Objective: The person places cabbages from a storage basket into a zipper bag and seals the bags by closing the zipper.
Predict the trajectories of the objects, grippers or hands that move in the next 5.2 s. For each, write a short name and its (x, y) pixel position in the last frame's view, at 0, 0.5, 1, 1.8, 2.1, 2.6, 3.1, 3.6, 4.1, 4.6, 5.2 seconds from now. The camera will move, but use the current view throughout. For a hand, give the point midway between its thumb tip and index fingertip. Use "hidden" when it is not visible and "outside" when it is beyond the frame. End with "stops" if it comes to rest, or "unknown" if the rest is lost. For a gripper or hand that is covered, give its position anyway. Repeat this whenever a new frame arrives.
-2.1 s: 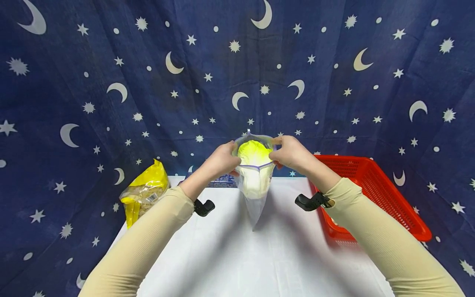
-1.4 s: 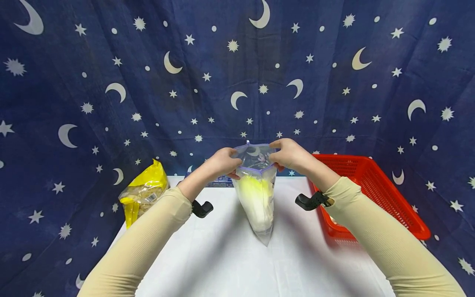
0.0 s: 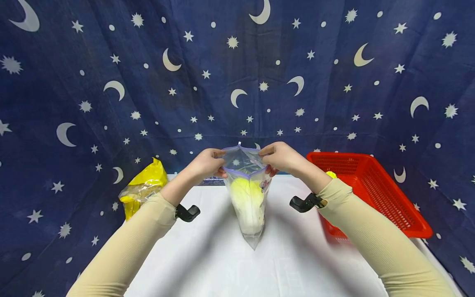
clear zipper bag with purple seal: (247, 192) (230, 192) (212, 198) (225, 206) stops
yellow and white napa cabbage: (249, 205) (227, 206) (199, 209) (206, 211) stops
left hand: (227, 157) (216, 155) (215, 161) (238, 176) stops
right hand: (263, 158) (256, 165) (242, 185) (257, 193) (258, 194) (278, 181) (311, 168) (338, 174) (345, 183) (345, 192) (339, 204)

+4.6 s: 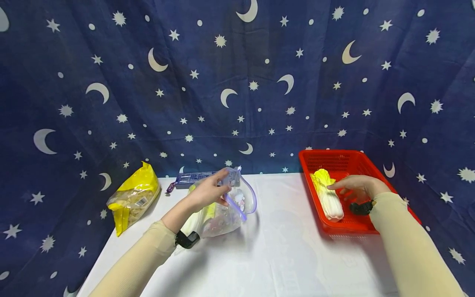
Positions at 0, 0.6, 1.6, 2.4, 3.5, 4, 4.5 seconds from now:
yellow and white napa cabbage: (327, 195) (327, 195) (329, 193) (337, 167) (312, 161) (297, 168) (282, 174)
right hand: (337, 189) (331, 201) (336, 199) (347, 168) (314, 167) unknown

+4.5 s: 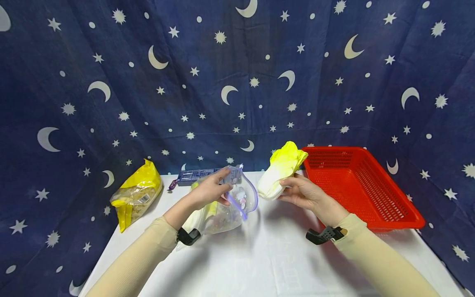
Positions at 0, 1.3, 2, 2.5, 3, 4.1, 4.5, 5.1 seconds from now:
yellow and white napa cabbage: (281, 171) (270, 178) (264, 191) (258, 199) (256, 201) (253, 196) (251, 196) (249, 196)
left hand: (233, 179) (235, 181) (232, 180) (231, 178) (233, 178) (239, 183) (240, 185) (242, 188)
right hand: (282, 179) (275, 182) (272, 192) (265, 198) (259, 202) (256, 195) (255, 192) (251, 195)

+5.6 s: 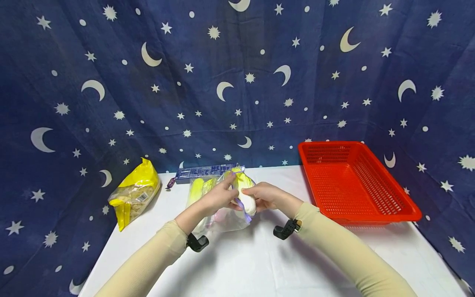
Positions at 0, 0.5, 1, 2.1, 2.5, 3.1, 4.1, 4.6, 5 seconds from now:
clear zipper bag with purple seal: (219, 205) (219, 204) (220, 204) (220, 204) (221, 200) (226, 195) (235, 188) (240, 185) (243, 183)
yellow and white napa cabbage: (197, 200) (197, 200) (197, 200) (197, 200) (188, 214) (187, 220) (204, 221) (220, 224) (227, 223)
yellow and white napa cabbage: (244, 192) (243, 192) (241, 192) (235, 193) (233, 189) (235, 181) (238, 176) (240, 184) (242, 183)
left hand: (239, 185) (239, 185) (237, 183) (229, 180) (223, 177) (219, 169) (219, 157) (220, 153) (223, 153)
right hand: (244, 196) (244, 195) (245, 198) (255, 197) (256, 188) (256, 172) (258, 155) (260, 150) (258, 147)

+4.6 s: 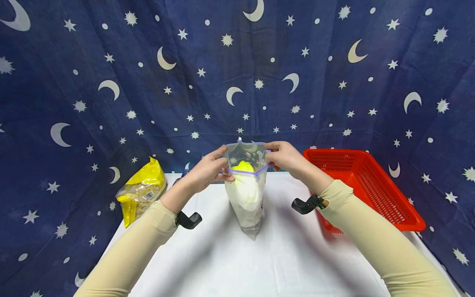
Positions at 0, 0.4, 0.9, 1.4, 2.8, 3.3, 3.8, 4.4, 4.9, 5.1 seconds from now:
clear zipper bag with purple seal: (246, 186) (249, 185) (249, 188) (249, 187) (252, 184) (257, 182) (258, 184) stops
yellow and white napa cabbage: (247, 210) (253, 210) (253, 214) (252, 214) (251, 207) (254, 203) (256, 206) stops
yellow and white napa cabbage: (246, 186) (249, 185) (250, 190) (251, 191) (254, 191) (258, 187) stops
left hand: (228, 155) (232, 154) (235, 159) (234, 157) (229, 145) (220, 151) (216, 160) (215, 164) stops
right hand: (268, 153) (266, 150) (264, 155) (261, 188) (277, 183) (294, 165) (298, 157) (296, 155) (275, 138) (246, 147)

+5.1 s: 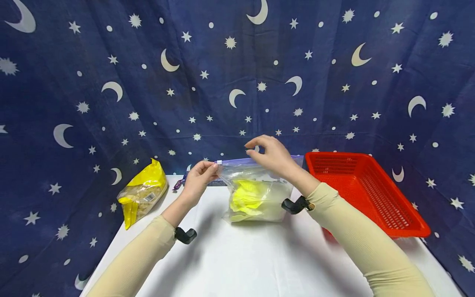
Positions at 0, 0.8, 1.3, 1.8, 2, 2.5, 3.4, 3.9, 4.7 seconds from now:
right hand: (248, 149) (220, 164) (222, 166) (224, 165) (223, 165) (223, 166) (232, 164) (237, 164) (249, 164)

